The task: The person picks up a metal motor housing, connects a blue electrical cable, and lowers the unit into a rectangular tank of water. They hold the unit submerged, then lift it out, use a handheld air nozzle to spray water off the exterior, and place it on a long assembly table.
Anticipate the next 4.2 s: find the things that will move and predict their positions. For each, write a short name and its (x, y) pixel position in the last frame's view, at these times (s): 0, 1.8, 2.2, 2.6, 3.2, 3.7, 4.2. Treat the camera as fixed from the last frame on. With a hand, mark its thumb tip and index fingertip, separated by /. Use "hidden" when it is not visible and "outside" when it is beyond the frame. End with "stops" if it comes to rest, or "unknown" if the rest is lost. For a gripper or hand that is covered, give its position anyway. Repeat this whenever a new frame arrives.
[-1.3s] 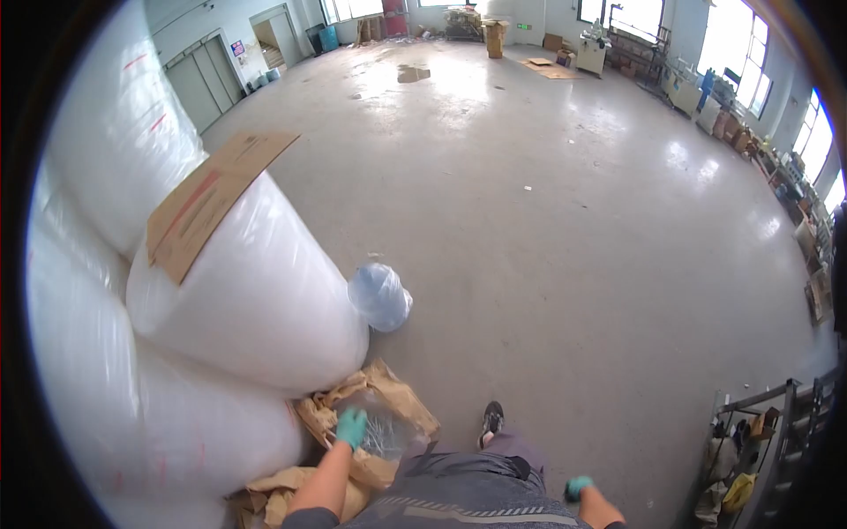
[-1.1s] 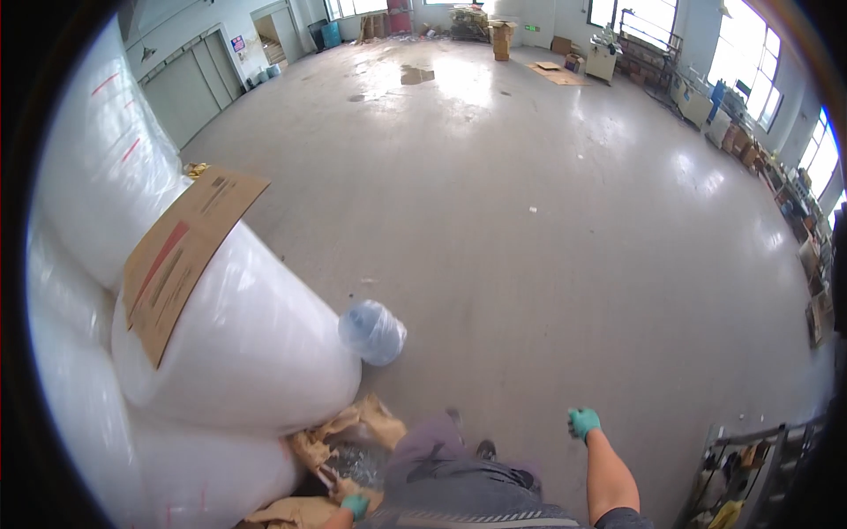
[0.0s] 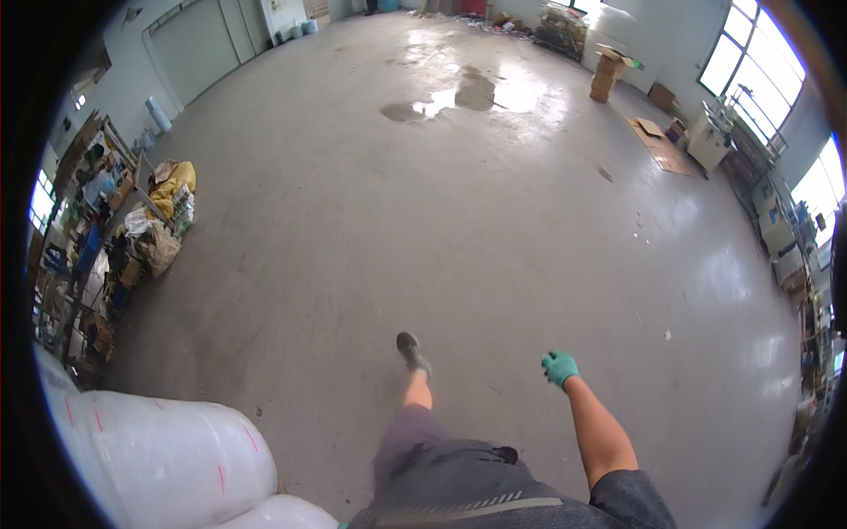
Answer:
left hand: (361, 515)/(357, 517) (328, 79)/(325, 84) (344, 67)/(343, 69) (389, 19)/(388, 21) (405, 28)/(403, 30) (434, 6)/(433, 7) (439, 13)/(437, 14)
right hand: (544, 361)/(543, 368) (415, 66)/(415, 68) (424, 42)/(425, 44) (427, 47)/(426, 49) (464, 20)/(464, 22) (462, 21)/(464, 23) (487, 6)/(487, 7)

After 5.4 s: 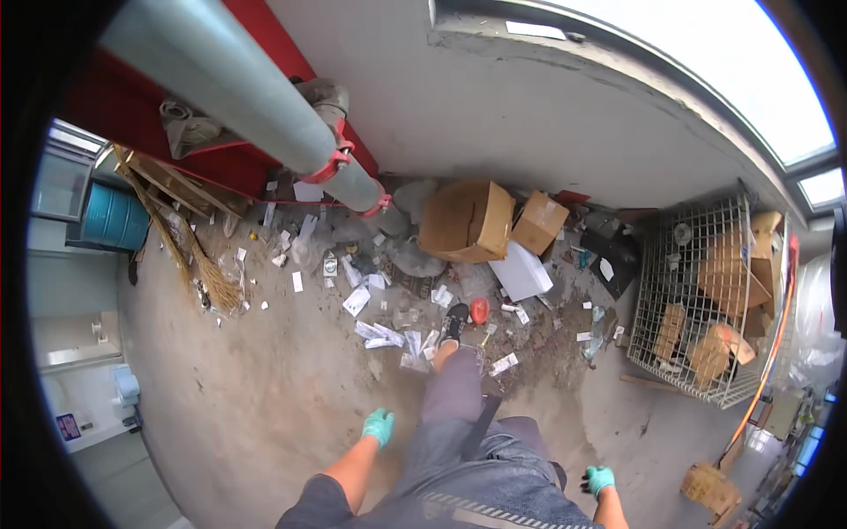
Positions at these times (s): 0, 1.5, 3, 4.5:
left hand: (393, 422)/(389, 421) (572, 395)/(567, 388) outside outside
right hand: (590, 467)/(587, 469) outside outside outside

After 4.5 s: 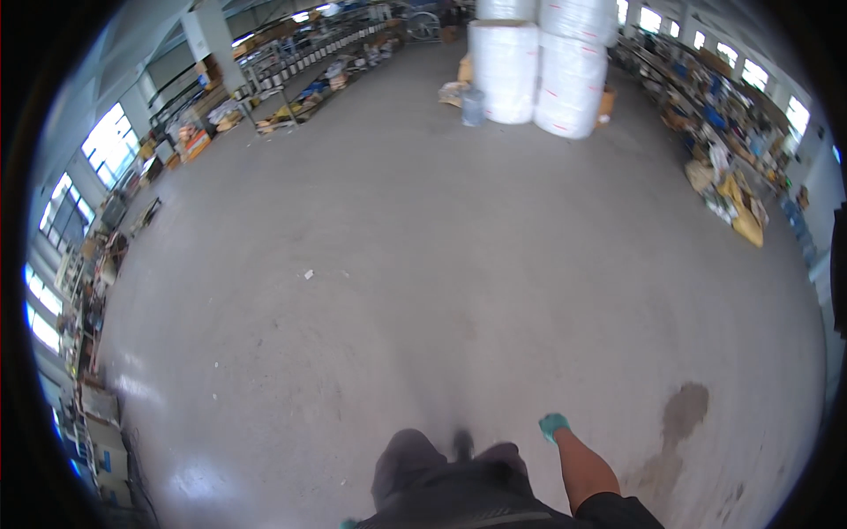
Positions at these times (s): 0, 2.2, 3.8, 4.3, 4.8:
left hand: (365, 517)/(361, 518) (353, 126)/(352, 130) (392, 51)/(393, 52) (398, 56)/(397, 58) (419, 39)/(419, 39)
right hand: (541, 422)/(545, 426) (421, 95)/(421, 97) (426, 59)/(426, 60) (441, 44)/(441, 45) (448, 42)/(447, 43)

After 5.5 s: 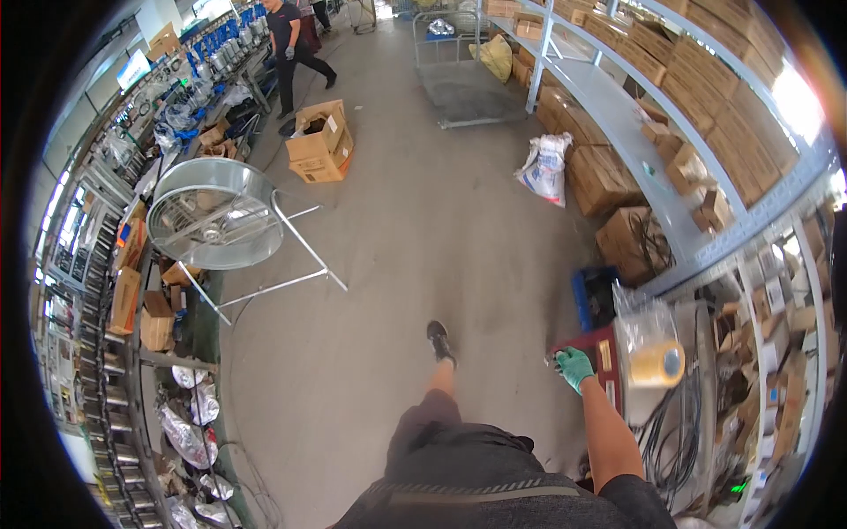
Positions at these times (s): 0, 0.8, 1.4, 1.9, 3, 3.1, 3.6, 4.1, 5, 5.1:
left hand: (374, 486)/(376, 486) (346, 220)/(347, 226) (345, 115)/(342, 121) (340, 91)/(337, 94) (344, 38)/(343, 41) (346, 41)/(345, 44) (353, 17)/(352, 20) (358, 17)/(357, 19) outside outside
right hand: (557, 358)/(554, 363) (508, 191)/(508, 194) (459, 99)/(458, 103) (431, 67)/(428, 69) (405, 27)/(403, 29) (403, 19)/(402, 20) (402, 13)/(402, 15) (402, 4)/(402, 5) outside outside

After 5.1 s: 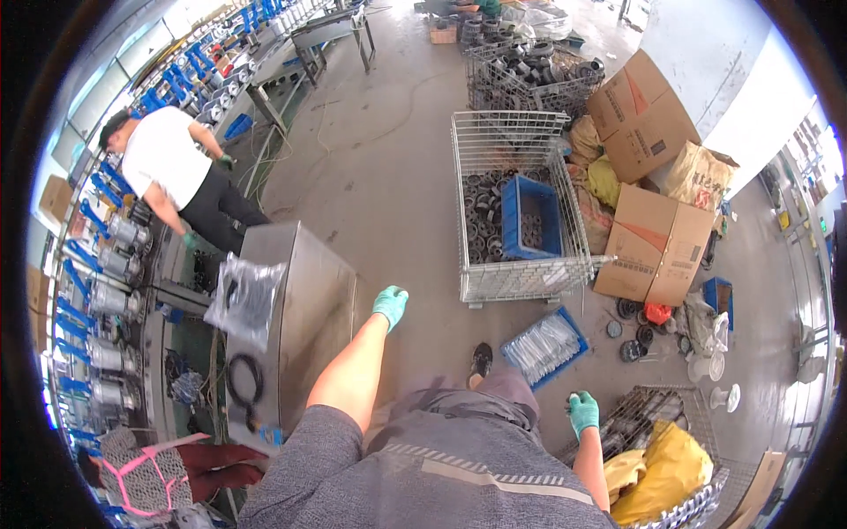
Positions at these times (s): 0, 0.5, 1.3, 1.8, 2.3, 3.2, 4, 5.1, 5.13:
left hand: (405, 293)/(403, 293) (391, 220)/(389, 224) (335, 175)/(329, 181) (361, 33)/(353, 37) (345, 5)/(348, 6) (300, 5)/(304, 5) (262, 45)/(262, 46) (265, 17)/(267, 20) (266, 15)/(267, 19)
right hand: (572, 395)/(569, 394) (577, 298)/(575, 299) (505, 188)/(506, 192) (490, 142)/(491, 147) (462, 98)/(462, 103) (372, 58)/(373, 61) (349, 54)/(349, 56) (328, 32)/(329, 34) (327, 31)/(327, 33)

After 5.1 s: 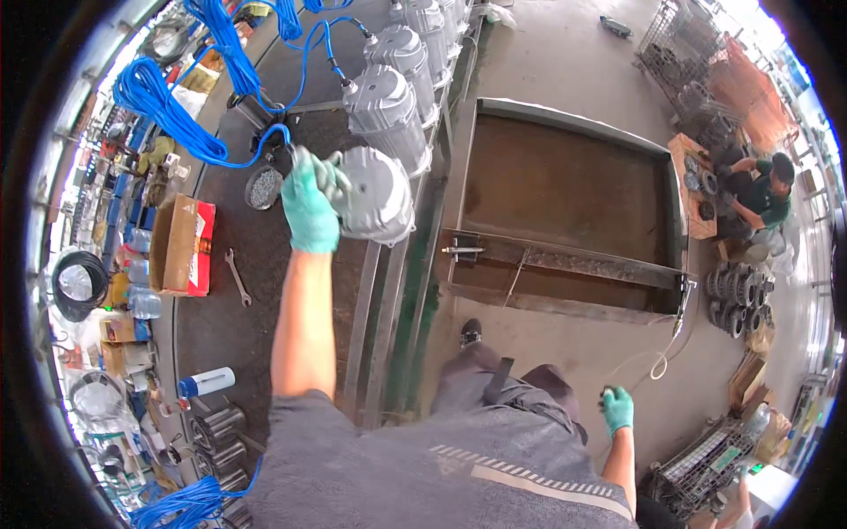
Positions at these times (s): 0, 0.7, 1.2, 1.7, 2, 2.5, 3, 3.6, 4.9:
silver metal motor housing: (372, 194) (536, 283) (555, 258) (567, 253) (568, 252) (581, 255) (562, 260) (555, 271) (548, 275)
coiled blue electrical cable: (165, 108) (165, 108) (165, 108) (176, 105) (200, 104) (180, 160) (341, 261) stops
left hand: (299, 147)/(316, 183) (495, 249)/(517, 288) (496, 236)/(511, 255) (220, 126)/(190, 153) (241, 114)/(219, 118) (201, 200)/(209, 171) (455, 252)/(441, 213) (486, 260)/(474, 262) (489, 290)/(480, 281)
right hand: (608, 391)/(604, 390) (607, 274)/(596, 279) (615, 261)/(608, 267) (618, 259)/(609, 269) (619, 260)/(612, 270) (622, 262)/(611, 271) (617, 266)/(611, 272) (633, 270)/(632, 283) (633, 265)/(629, 273)

